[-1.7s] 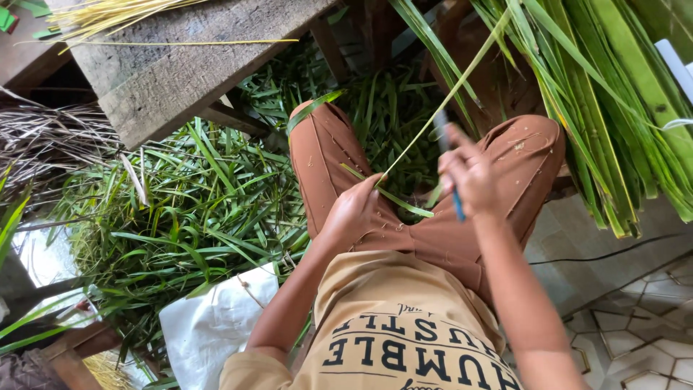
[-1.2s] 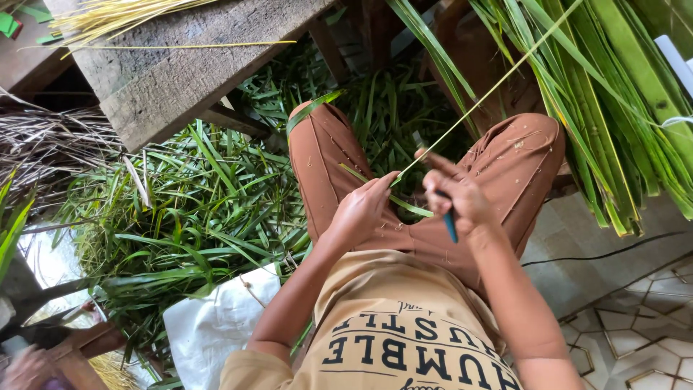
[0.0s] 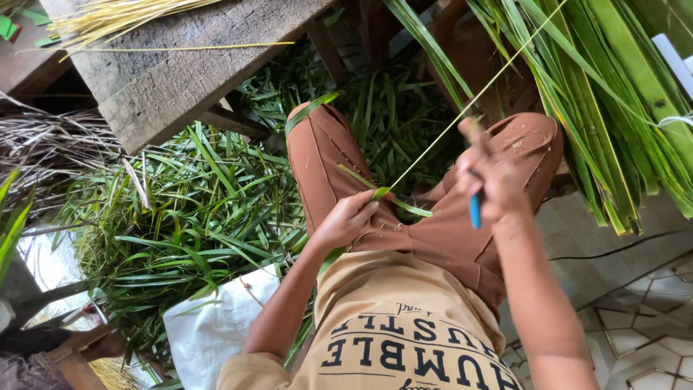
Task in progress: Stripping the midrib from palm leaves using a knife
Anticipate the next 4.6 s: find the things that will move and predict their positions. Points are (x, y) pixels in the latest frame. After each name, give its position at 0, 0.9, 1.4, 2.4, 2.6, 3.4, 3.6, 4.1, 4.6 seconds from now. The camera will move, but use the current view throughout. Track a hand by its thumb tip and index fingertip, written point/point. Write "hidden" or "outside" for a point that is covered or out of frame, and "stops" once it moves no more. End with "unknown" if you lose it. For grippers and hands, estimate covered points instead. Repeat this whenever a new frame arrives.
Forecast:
blue-handled knife: (475, 173) (446, 185) (419, 205) (427, 194) (426, 182) (422, 198) (439, 188) (429, 194) (440, 192)
palm leaf with long thin midrib: (468, 107) (491, 106) (486, 104) (482, 102) (468, 104) (467, 99) (468, 105) (459, 102) (455, 107)
left hand: (376, 207)/(386, 203) (394, 204)/(397, 187) (408, 189)/(405, 189) (405, 196)/(409, 187) (401, 195)/(404, 186) (396, 196)/(402, 191) (391, 198)/(397, 207) (387, 200)/(396, 189) (399, 197)/(403, 185)
right hand: (467, 151)/(463, 128) (443, 172)/(437, 142) (415, 197)/(412, 188) (423, 188)/(420, 164) (426, 178)/(423, 155) (417, 188)/(412, 159) (436, 175)/(428, 151) (426, 182)/(419, 152) (435, 179)/(424, 150)

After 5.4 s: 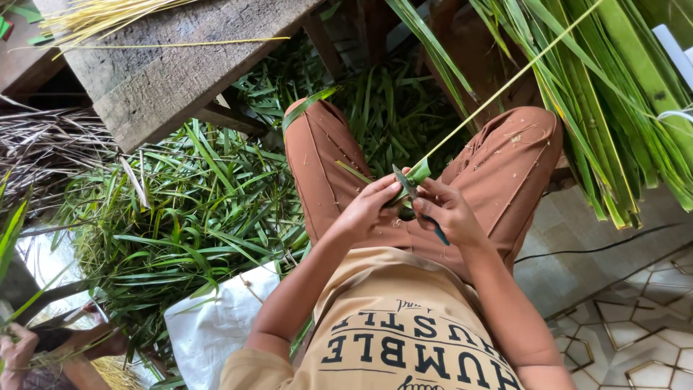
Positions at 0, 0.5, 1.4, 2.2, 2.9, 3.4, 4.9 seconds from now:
blue-handled knife: (419, 204) (418, 195) (425, 195) (418, 203) (446, 192) (426, 197) (413, 173)
palm leaf with long thin midrib: (487, 102) (475, 98) (462, 99) (259, 186) (338, 204) (413, 179) (388, 174)
left hand: (397, 182)/(407, 178) (405, 189)/(407, 181) (399, 179)/(404, 190) (402, 156)/(392, 150) (411, 196)/(412, 183) (412, 185)/(421, 181) (382, 190)/(390, 178)
right hand: (417, 202)/(409, 175) (420, 194)/(417, 166) (421, 187)/(415, 160) (415, 196)/(418, 161) (445, 180)/(441, 155) (424, 190)/(428, 156) (408, 181)/(423, 129)

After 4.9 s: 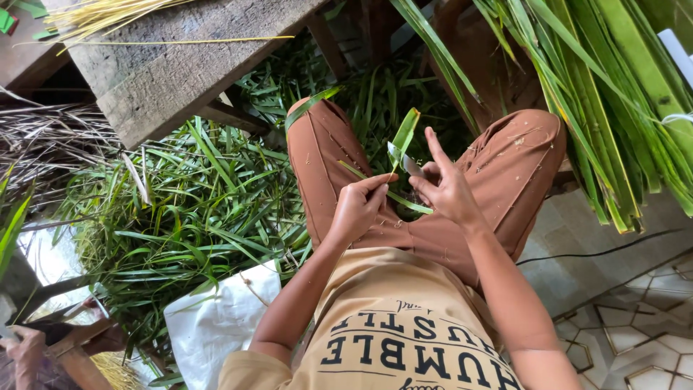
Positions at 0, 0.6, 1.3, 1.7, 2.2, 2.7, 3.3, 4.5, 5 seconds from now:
blue-handled knife: (417, 173) (409, 170) (445, 165) (435, 163) (427, 179) (425, 180) (454, 154) (420, 195) (437, 180)
palm leaf with long thin midrib: (392, 173) (389, 172) (408, 184) (401, 186) (401, 163) (411, 164) (400, 175) (412, 164) (407, 168)
left hand: (385, 190)/(393, 177) (383, 191)/(390, 176) (399, 203)/(407, 189) (390, 205)/(398, 193) (394, 182)/(398, 173) (404, 178)/(409, 170) (390, 198)/(395, 190) (399, 185)/(405, 179) (395, 192)/(399, 182)
right hand: (412, 181)/(428, 128) (404, 177)/(403, 143) (436, 159)/(439, 128) (434, 147)/(439, 120) (423, 168)/(448, 133) (419, 170)/(423, 143) (449, 140)/(450, 120) (414, 183)/(413, 155) (432, 170)/(433, 141)

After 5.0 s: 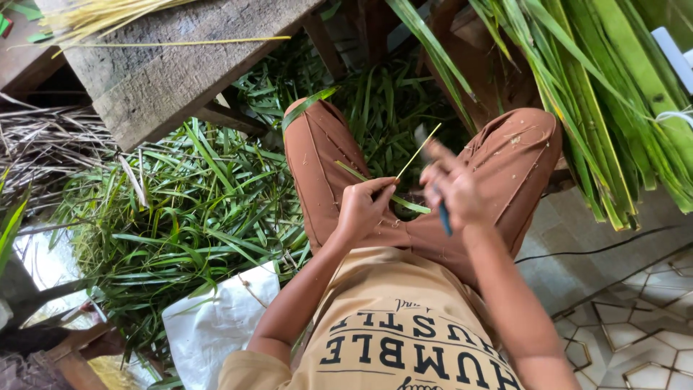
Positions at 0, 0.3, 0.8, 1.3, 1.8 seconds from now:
blue-handled knife: (434, 180) (431, 192) (422, 197) (457, 162) (419, 198)
right hand: (429, 170)/(430, 141) (427, 175)/(423, 148) (419, 181)/(419, 151) (452, 149)/(455, 119) (414, 183)/(405, 158)

